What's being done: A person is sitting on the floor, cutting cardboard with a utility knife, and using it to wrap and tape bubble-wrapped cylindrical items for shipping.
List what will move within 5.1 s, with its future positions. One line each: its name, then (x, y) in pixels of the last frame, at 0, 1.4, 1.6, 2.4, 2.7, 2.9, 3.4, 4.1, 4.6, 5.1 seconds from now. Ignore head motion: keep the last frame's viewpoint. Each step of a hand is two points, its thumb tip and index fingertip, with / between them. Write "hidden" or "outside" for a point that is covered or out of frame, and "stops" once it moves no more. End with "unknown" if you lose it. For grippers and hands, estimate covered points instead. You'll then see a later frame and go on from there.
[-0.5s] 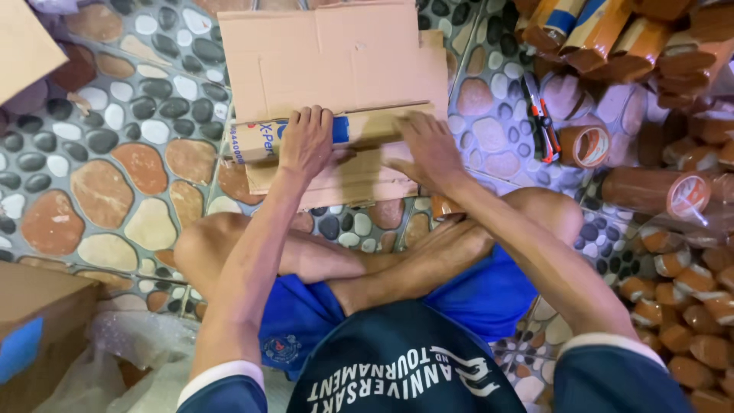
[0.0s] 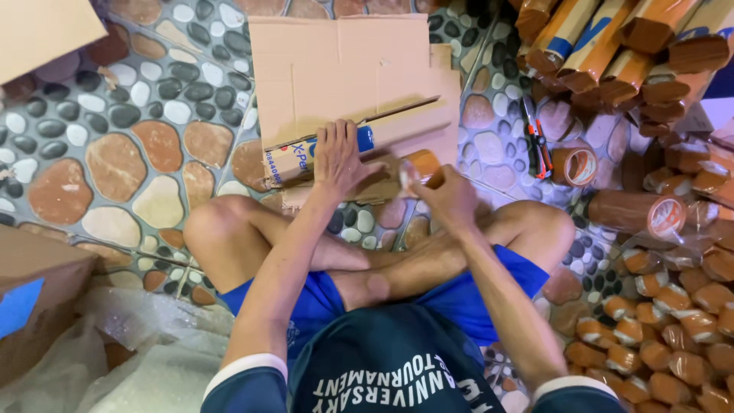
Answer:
long cardboard-wrapped package: (356, 140) (357, 150) (357, 149) (358, 144) (356, 126) (387, 149) (351, 144) (342, 151) (346, 121) (306, 120)
brown packing tape roll: (420, 171) (390, 151) (393, 151) (384, 143) (405, 182) (421, 191) (360, 191) (453, 165) (486, 173) (419, 190)
left hand: (377, 168)/(349, 124) (389, 166)/(353, 130) (391, 161)/(354, 129) (363, 173)/(350, 130) (346, 139)/(341, 115) (395, 169)/(372, 125) (376, 162)/(356, 131) (354, 145)/(346, 133) (436, 147)/(428, 85) (180, 57)/(211, 52)
right hand: (408, 185)/(431, 185) (374, 114)/(378, 104) (367, 124)/(374, 118) (366, 126)/(385, 130) (391, 183)/(397, 176) (409, 176)/(416, 189) (359, 175)/(355, 173) (428, 161)/(445, 166) (473, 158)/(477, 165) (411, 185)/(420, 189)

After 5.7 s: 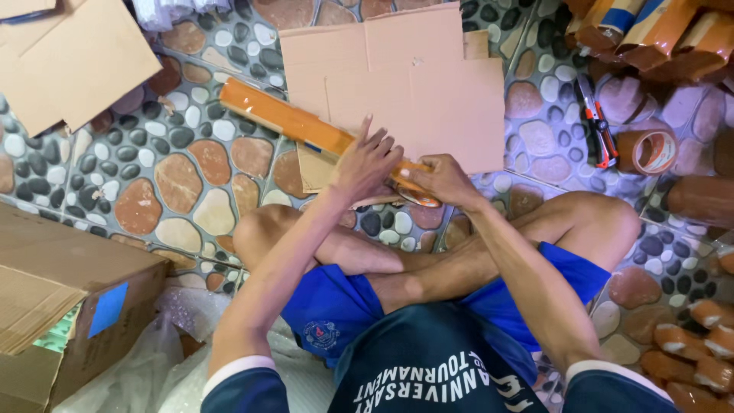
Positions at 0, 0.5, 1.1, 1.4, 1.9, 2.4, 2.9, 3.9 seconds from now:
long cardboard-wrapped package: (319, 135) (404, 103) (314, 148) (309, 160) (395, 191) (378, 198) (356, 184) (416, 97)
brown packing tape roll: (416, 186) (470, 146) (436, 187) (418, 182) (523, 194) (506, 205) stops
red and black utility knife: (599, 130) (599, 130) (599, 130) (599, 130) (599, 130) (599, 130) (619, 141) (663, 156)
left hand: (389, 190)/(399, 151) (410, 108)/(413, 41) (198, 105)/(177, 99) (378, 188)/(366, 134) (463, 204)/(479, 164) (447, 211)/(468, 201) (447, 205)/(472, 195) outside
right hand: (405, 174)/(417, 183) (468, 105)/(473, 131) (416, 183)/(434, 186) (394, 179)/(406, 181) (501, 168)/(512, 184) (510, 153)/(511, 149) (611, 140)/(625, 132) (435, 228)/(454, 167)

